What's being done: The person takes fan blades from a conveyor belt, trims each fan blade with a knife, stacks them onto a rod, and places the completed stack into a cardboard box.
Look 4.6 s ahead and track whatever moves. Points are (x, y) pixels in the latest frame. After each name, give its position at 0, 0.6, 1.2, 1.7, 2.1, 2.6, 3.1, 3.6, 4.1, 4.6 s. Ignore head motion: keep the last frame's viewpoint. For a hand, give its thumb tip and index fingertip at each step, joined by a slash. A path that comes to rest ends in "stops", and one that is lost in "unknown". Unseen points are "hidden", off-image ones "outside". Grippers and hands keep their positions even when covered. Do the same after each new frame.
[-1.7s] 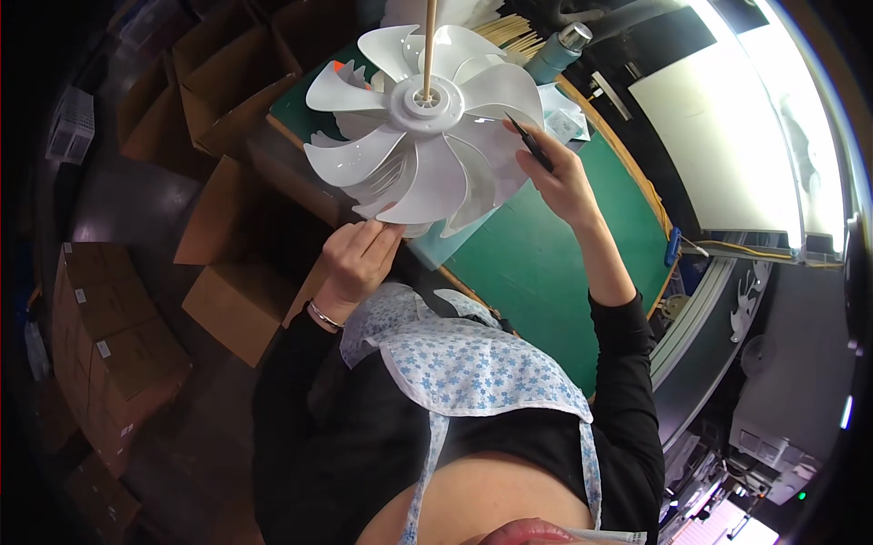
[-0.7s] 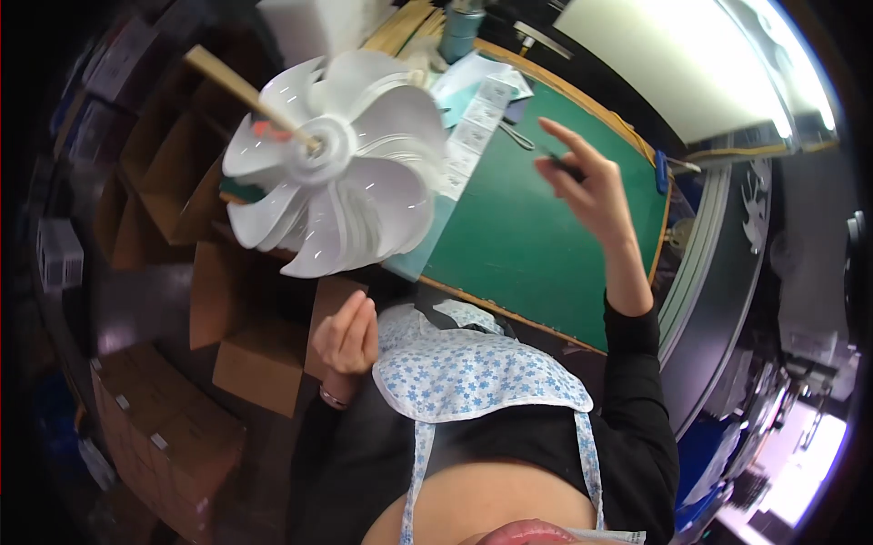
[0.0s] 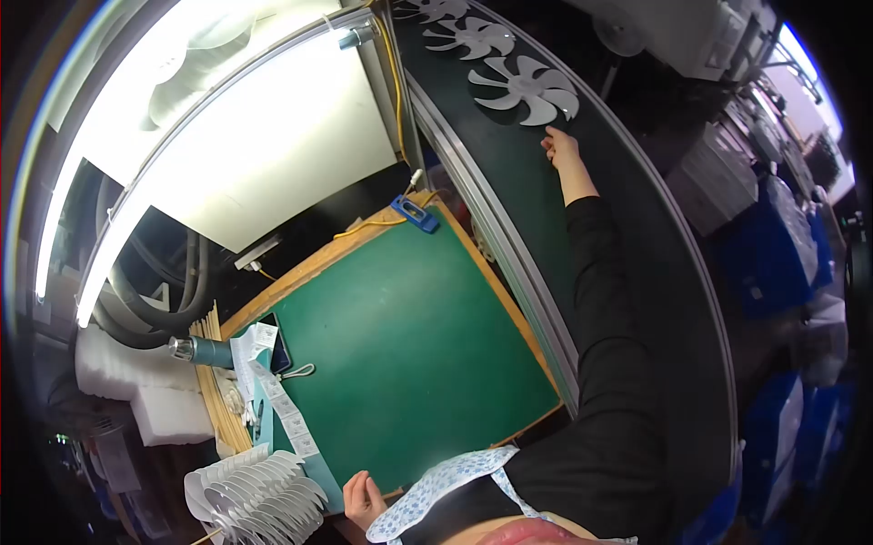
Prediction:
black trimming knife: (476, 228) (577, 125) (443, 414) (379, 483) (366, 464) (350, 490) (391, 467) (381, 422) (141, 448) (132, 476)
white fan blade: (524, 89) (530, 105) (335, 436) (328, 463) (334, 467) (353, 454) (324, 475) (301, 453) (140, 477) (150, 493)
left hand: (367, 480)/(363, 474) (371, 422)/(368, 413) (369, 447)/(368, 432) (361, 474)/(358, 456) (367, 481)/(367, 463) (389, 484)/(386, 466) (356, 485)/(356, 474) (319, 485)/(329, 460) (196, 518)/(185, 517) (184, 502)/(180, 497)
right hand: (544, 128)/(545, 136) (560, 134)/(558, 137) (437, 425)/(420, 409) (388, 484)/(358, 464) (369, 479)/(343, 441) (359, 502)/(327, 468) (390, 473)/(377, 452) (370, 435)/(369, 428) (132, 460)/(140, 464) (131, 488)/(139, 486)

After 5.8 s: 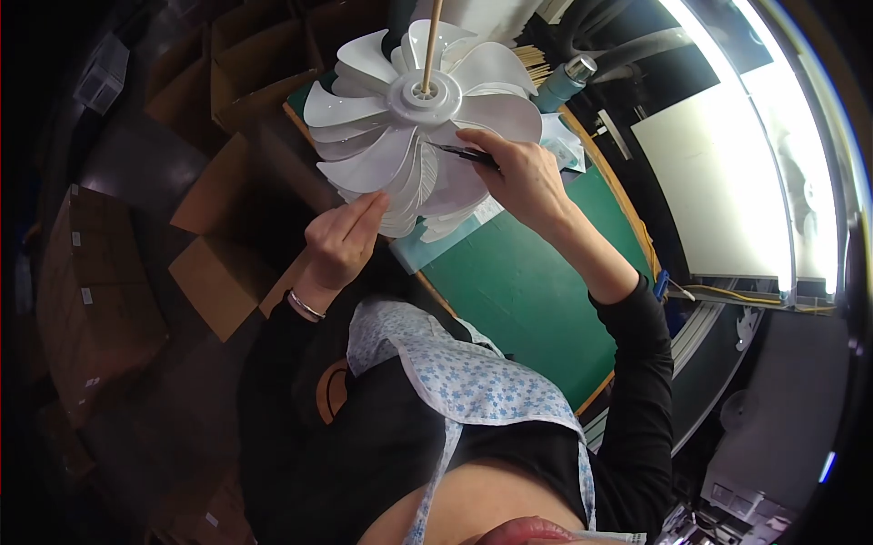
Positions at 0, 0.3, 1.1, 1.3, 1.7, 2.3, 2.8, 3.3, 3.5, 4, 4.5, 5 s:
black trimming knife: (472, 155) (474, 154) (710, 335) (707, 392) (721, 362) (718, 373) (715, 383) (647, 387) (613, 361) (560, 336) (571, 349) (580, 355)
white fan blade: (424, 98) (423, 94) (379, 71) stops
white fan blade: hidden hidden (752, 327) (752, 327) (752, 327) (751, 321) (737, 344) (690, 324) (656, 309) (607, 287) (607, 301) (612, 282)
left hand: (373, 211)/(383, 196) (371, 223)/(376, 211) (749, 443)/(738, 458) (757, 462)/(747, 475) (768, 437)/(761, 443) (771, 380)/(767, 383) (743, 346)/(740, 347) (644, 336)/(644, 328) (601, 326)/(606, 320) (551, 312)/(562, 298) (550, 315)/(559, 304) (557, 314)/(556, 307)
right hand: (480, 165)/(463, 131) (479, 164)/(469, 121) (701, 325)/(694, 325) (702, 382)/(697, 380) (723, 353)/(721, 352) (738, 329)/(736, 329) (711, 374)/(710, 377) (644, 381)/(647, 373) (609, 363)/(631, 339) (540, 349)/(576, 312) (564, 353)/(595, 328) (570, 348)/(568, 341)

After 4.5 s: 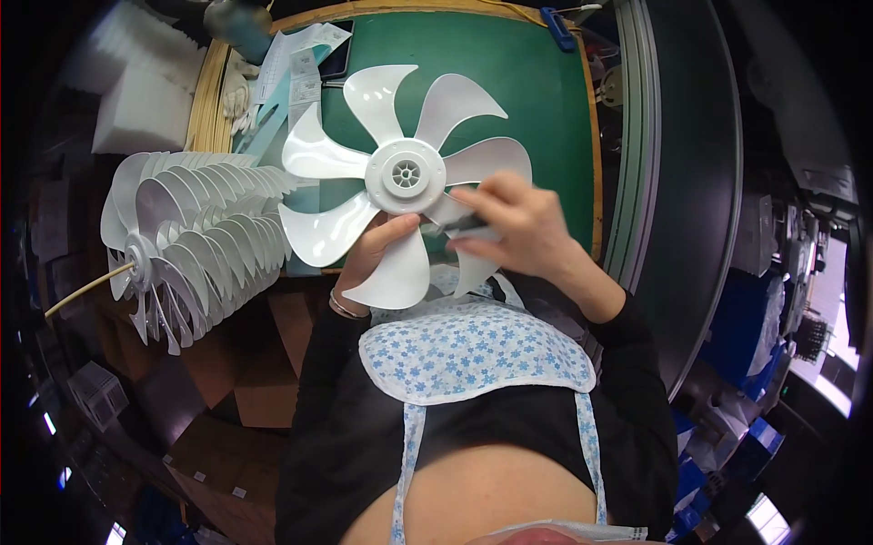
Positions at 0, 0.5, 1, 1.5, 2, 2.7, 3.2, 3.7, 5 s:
black trimming knife: (464, 225) (497, 205) (449, 204) (447, 203) (448, 195) (405, 198) (436, 203) (448, 166) hidden
white fan blade: (405, 176) (394, 148) (409, 151) (404, 150) (409, 145) (414, 143) (401, 133) (416, 131) hidden
left hand: (413, 216)/(419, 188) (429, 197)/(428, 188) (432, 205)/(437, 182) (429, 209)/(435, 179) (431, 207)/(437, 184) (429, 213)/(424, 187) (422, 195)/(431, 176) (429, 196)/(433, 167) (98, 261)/(88, 248)
right hand: (462, 233)/(467, 179) (474, 214)/(474, 201) (474, 214)/(456, 191) (471, 217)/(451, 194) (473, 210)/(452, 184) (423, 214)/(402, 166) (441, 224)/(433, 168) (443, 201)/(452, 132) unknown

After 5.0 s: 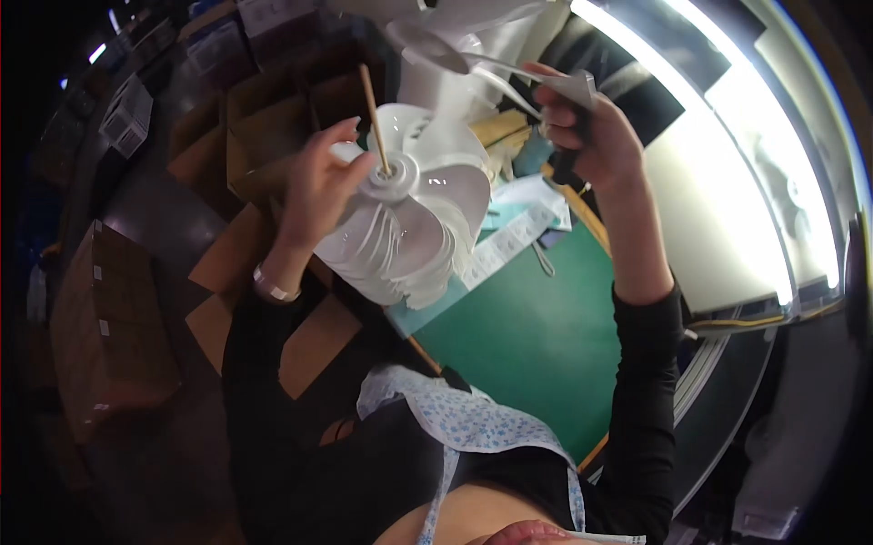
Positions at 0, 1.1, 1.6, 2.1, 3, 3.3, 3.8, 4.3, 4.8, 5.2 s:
black trimming knife: (570, 136) (428, 182) (419, 252) (515, 312) (508, 329) stops
white fan blade: (434, 48) (388, 144) (386, 189) (385, 182) (555, 206) (600, 236) (593, 260) (593, 247) (406, 220) (384, 243)
stack of white fan blades on a wooden rod: (405, 207) (405, 207) (405, 207) (390, 213) (489, 240) (519, 266) (506, 288) (499, 286) (365, 296) (357, 315)
left hand: (365, 155)/(361, 136) (366, 264)/(368, 246) (341, 298)/(344, 283) (388, 197)/(379, 171) (348, 287)/(356, 292) (401, 278)/(428, 285) (408, 291)/(445, 293) (385, 305)/(420, 296) (314, 359)/(336, 337) (319, 377)/(335, 352)
right hand: (572, 85)/(532, 77) (460, 196)/(449, 162) (435, 253)/(427, 216) (514, 320)/(521, 313) (551, 202)/(555, 202) (607, 227)/(607, 226) (599, 254)/(598, 251) (590, 246)/(588, 237) (379, 231)/(361, 227) (359, 261)/(342, 260)

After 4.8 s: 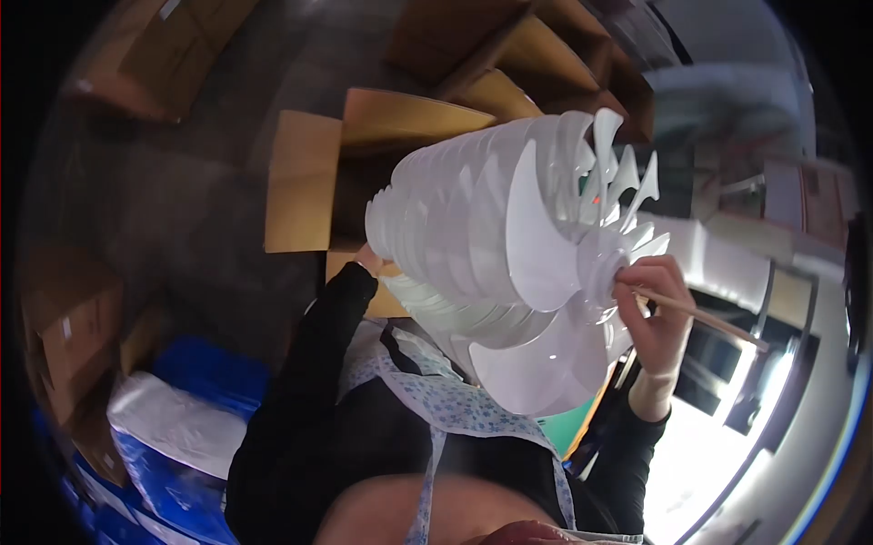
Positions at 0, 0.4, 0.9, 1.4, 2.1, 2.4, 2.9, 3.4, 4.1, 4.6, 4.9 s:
white fan blade: (603, 275) (576, 260) (544, 248) (522, 216) (438, 222) (432, 224) (411, 212) (408, 201) (406, 208) (409, 214) (414, 211)
stack of white fan blades on a wooden rod: (507, 252) (482, 251) (493, 226) (481, 202) (425, 212) (427, 219) (410, 211) (408, 201) (407, 210) (410, 215) (415, 212)
left hand: (392, 207)/(424, 216) (376, 220)/(408, 222) (375, 206)/(402, 210) (377, 201)/(394, 201) (362, 227)/(370, 226) (364, 226)/(371, 225) (356, 230)/(361, 230) (397, 219)/(389, 206) (404, 229)/(399, 212) (405, 234)/(399, 214) (412, 229)/(409, 210)
right hand: (620, 291)/(625, 280) (584, 276)/(584, 264) (574, 251)/(574, 238) (536, 206)/(533, 193) (421, 205)/(415, 196) (413, 209)/(408, 202) (409, 212)/(406, 209) (412, 196)/(407, 186) (397, 202)/(398, 201) (410, 199)/(409, 197) (422, 210)/(422, 203)

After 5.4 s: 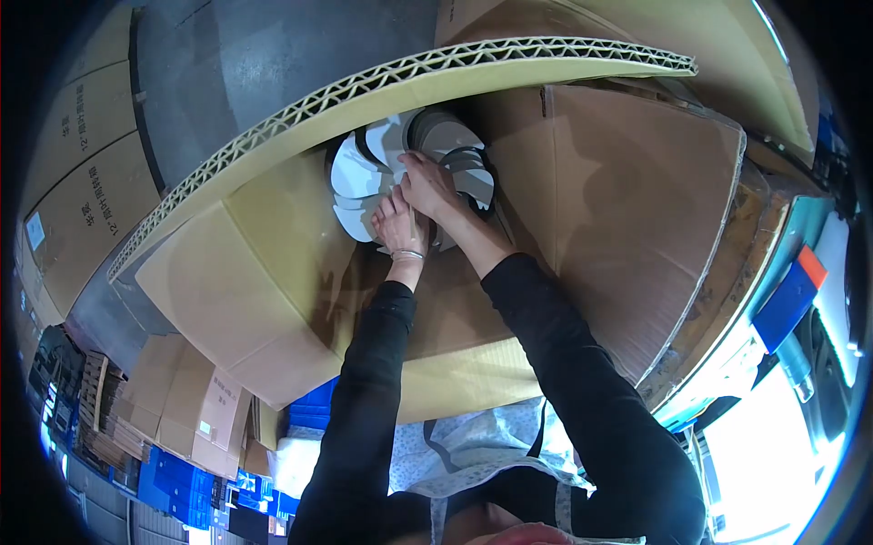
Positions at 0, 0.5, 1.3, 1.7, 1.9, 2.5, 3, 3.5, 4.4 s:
white fan blade: (412, 178) (418, 179) (416, 181) (421, 181) (422, 183) (431, 192) (431, 192) (431, 192) hidden
stack of white fan blades on a wooden rod: (413, 181) (420, 182) (417, 184) (422, 184) (423, 184) (430, 194) (430, 194) (430, 194) hidden
left hand: (420, 205)/(397, 185) (423, 202)/(407, 183) (420, 203)/(402, 188) (430, 206)/(411, 186) (429, 207)/(415, 186) (398, 285)/(367, 255) (328, 502)/(305, 501) (276, 503)/(268, 501) (168, 462)/(165, 458)
right hand: (406, 177)/(403, 157) (405, 163)/(403, 154) (398, 159)/(400, 155) (440, 199)/(433, 187) (430, 207)/(425, 191) (507, 275)/(496, 256) (420, 443)/(405, 426) (245, 523)/(236, 516) unknown

